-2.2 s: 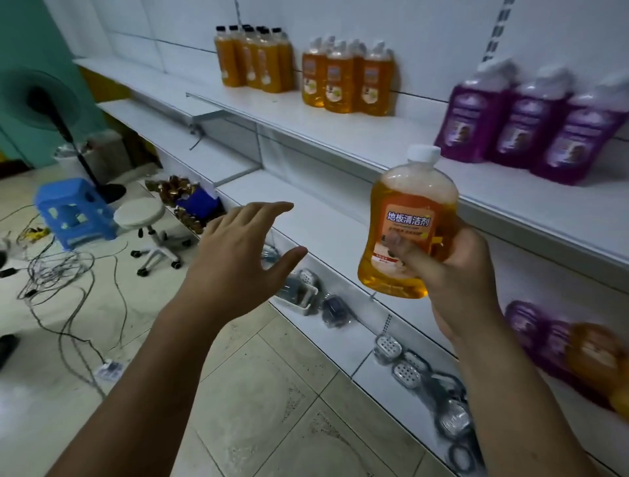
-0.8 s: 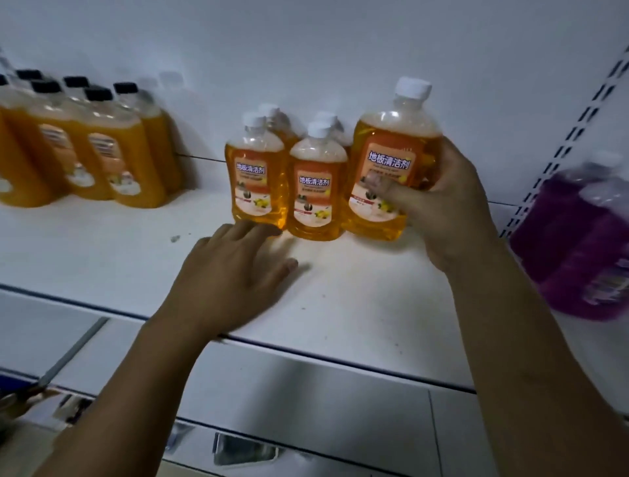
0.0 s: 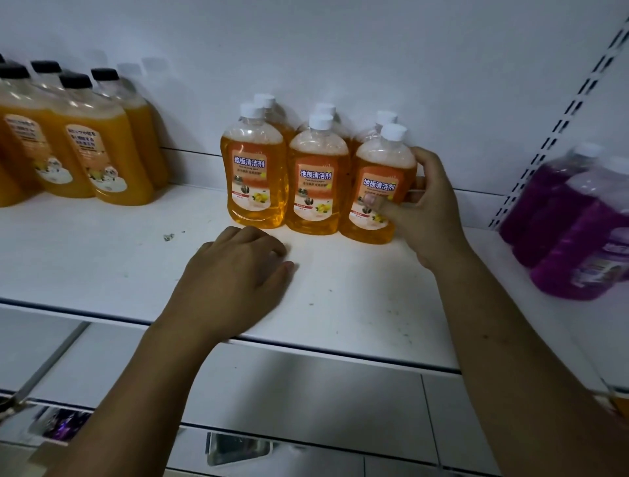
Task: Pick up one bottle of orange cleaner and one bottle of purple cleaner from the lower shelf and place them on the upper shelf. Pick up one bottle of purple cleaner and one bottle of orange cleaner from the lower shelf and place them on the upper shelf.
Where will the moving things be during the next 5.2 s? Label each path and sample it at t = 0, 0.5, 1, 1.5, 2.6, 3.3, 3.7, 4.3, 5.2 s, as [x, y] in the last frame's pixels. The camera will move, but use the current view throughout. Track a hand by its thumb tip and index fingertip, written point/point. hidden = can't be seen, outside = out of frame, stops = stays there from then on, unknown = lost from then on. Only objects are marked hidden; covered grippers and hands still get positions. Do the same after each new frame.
purple cleaner bottle with white cap: [589, 405] [589, 405] [589, 405] [589, 405] [580, 397] [614, 444] outside outside outside
orange cleaner bottle with white cap: outside outside outside outside outside outside outside outside [557, 423]
left hand: [294, 260]/[286, 245] [295, 260]/[284, 247] [492, 399]/[476, 350] outside [593, 406]/[564, 406] [625, 455]/[596, 450] outside outside outside
right hand: [364, 195]/[400, 151] [380, 192]/[427, 154] outside outside outside outside outside outside outside/[605, 418]

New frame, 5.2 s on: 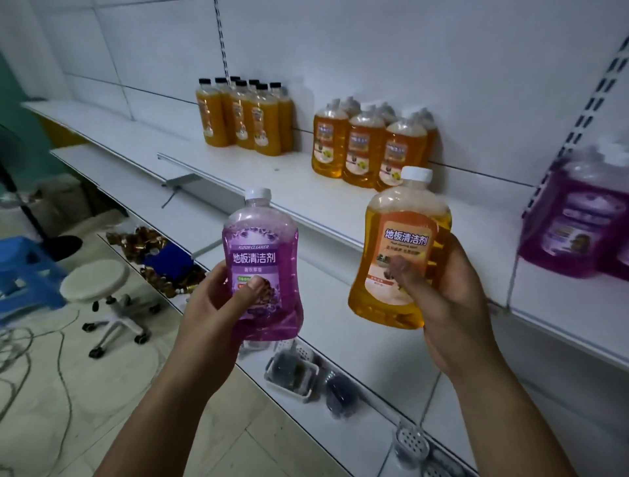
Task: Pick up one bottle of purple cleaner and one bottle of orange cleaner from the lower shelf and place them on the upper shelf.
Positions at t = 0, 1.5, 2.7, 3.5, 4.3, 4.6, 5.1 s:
purple cleaner bottle with white cap: [262, 270] [224, 142] [377, 175] outside outside outside outside
orange cleaner bottle with white cap: [401, 254] [321, 150] [339, 157] stops
left hand: [262, 285]/[257, 262] [219, 152]/[232, 143] [374, 170]/[383, 160] outside outside outside outside
right hand: [392, 259]/[405, 232] [306, 146]/[332, 126] [509, 271]/[539, 265] outside outside outside outside

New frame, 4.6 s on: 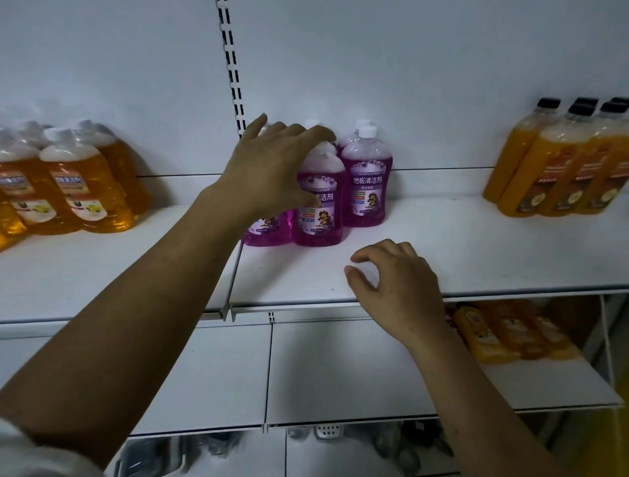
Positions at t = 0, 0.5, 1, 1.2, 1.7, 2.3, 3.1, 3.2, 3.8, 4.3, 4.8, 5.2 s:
purple cleaner bottle with white cap: [319, 195] [376, 202] stops
purple cleaner bottle with white cap: hidden hidden [422, 336] [422, 336] [422, 336] [426, 346] [444, 421] [452, 414] [474, 163] [420, 178] [408, 188] [447, 183]
orange cleaner bottle with black cap: [480, 332] [480, 332] [480, 332] [480, 332] [480, 332] [487, 340] [525, 376] [547, 367] [591, 204] [552, 208] [526, 208] [531, 213]
left hand: [317, 199]/[329, 137] [348, 284]/[329, 223] [385, 404]/[380, 368] [400, 395]/[390, 367] [436, 355]/[405, 349] [431, 348]/[421, 359] [486, 428]/[405, 400] [498, 424]/[405, 392] [452, 190]/[436, 93] [405, 194]/[398, 110] [384, 199]/[378, 131] [391, 207]/[380, 135]
right hand: [350, 266]/[354, 257] [347, 267]/[354, 260] [456, 365]/[454, 366] [470, 376]/[474, 372] [498, 345]/[497, 362] [492, 344]/[483, 352] [543, 419]/[507, 385] [572, 422]/[532, 379] outside/[560, 195] [609, 225]/[525, 197] [583, 222]/[498, 198] [587, 229]/[510, 205]

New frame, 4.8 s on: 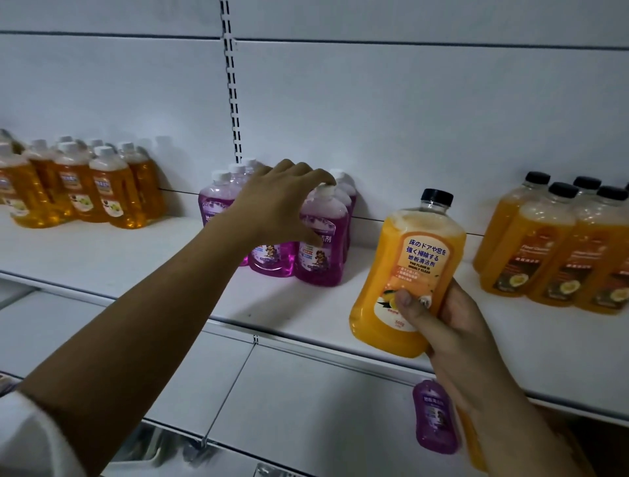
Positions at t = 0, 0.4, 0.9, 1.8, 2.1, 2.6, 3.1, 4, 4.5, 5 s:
orange cleaner bottle with black cap: [408, 277] [411, 284] [303, 321] outside outside outside outside outside outside outside
left hand: [322, 243]/[329, 181] [317, 251]/[316, 185] [172, 382]/[133, 312] outside outside outside outside outside outside outside
right hand: [409, 300]/[397, 263] [421, 309]/[399, 272] [293, 364]/[286, 324] outside outside outside outside outside outside outside

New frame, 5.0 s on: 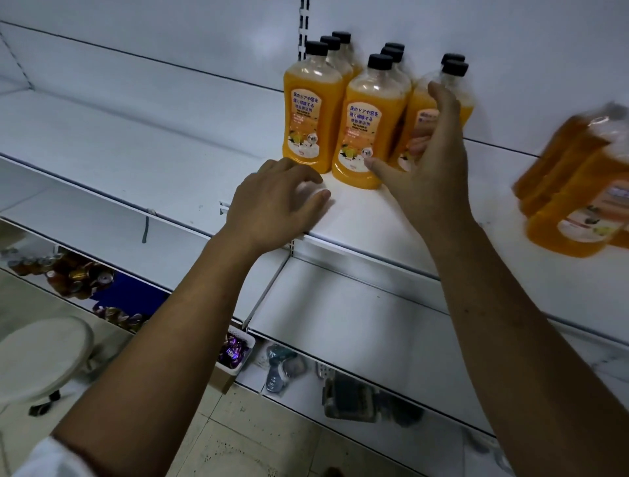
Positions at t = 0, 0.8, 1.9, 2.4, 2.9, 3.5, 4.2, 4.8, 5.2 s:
left hand: [327, 193]/[317, 183] outside outside outside outside outside outside unknown
right hand: [366, 159]/[425, 95] outside outside outside outside outside outside unknown

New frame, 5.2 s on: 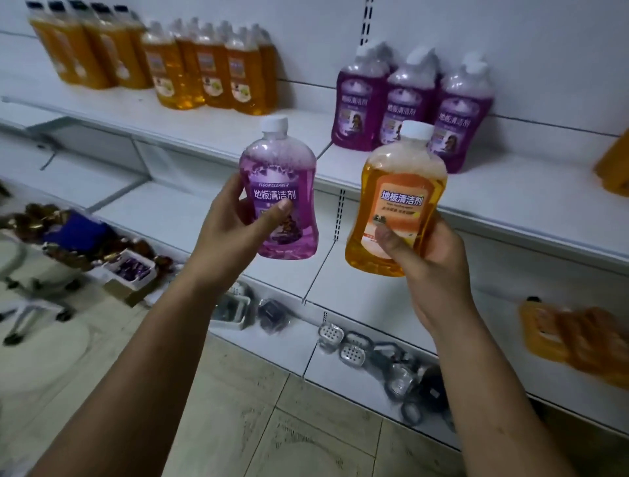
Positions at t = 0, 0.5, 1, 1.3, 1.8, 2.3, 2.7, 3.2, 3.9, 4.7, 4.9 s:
purple cleaner bottle with white cap: [279, 194] [343, 113] [346, 111] stops
orange cleaner bottle with white cap: [397, 205] [423, 117] [390, 97] [380, 98] [295, 92] [211, 68] [170, 58] [174, 64] [173, 63] [159, 58] hidden
left hand: [288, 205]/[275, 175] [348, 121]/[331, 90] [346, 116]/[337, 82] [343, 114]/[329, 77] [245, 119]/[231, 97] [167, 131]/[153, 111] [145, 99]/[148, 92] [149, 98]/[160, 99] [148, 102]/[159, 106] [256, 183]/[276, 173] [339, 266]/[360, 252]
right hand: [378, 226]/[388, 207] [408, 135]/[414, 126] [379, 122]/[386, 109] [369, 125]/[377, 112] [285, 119]/[293, 106] [198, 87]/[220, 82] [170, 79]/[190, 68] [181, 81]/[203, 62] [185, 85]/[216, 60] [286, 212]/[316, 195] [364, 303]/[402, 285]

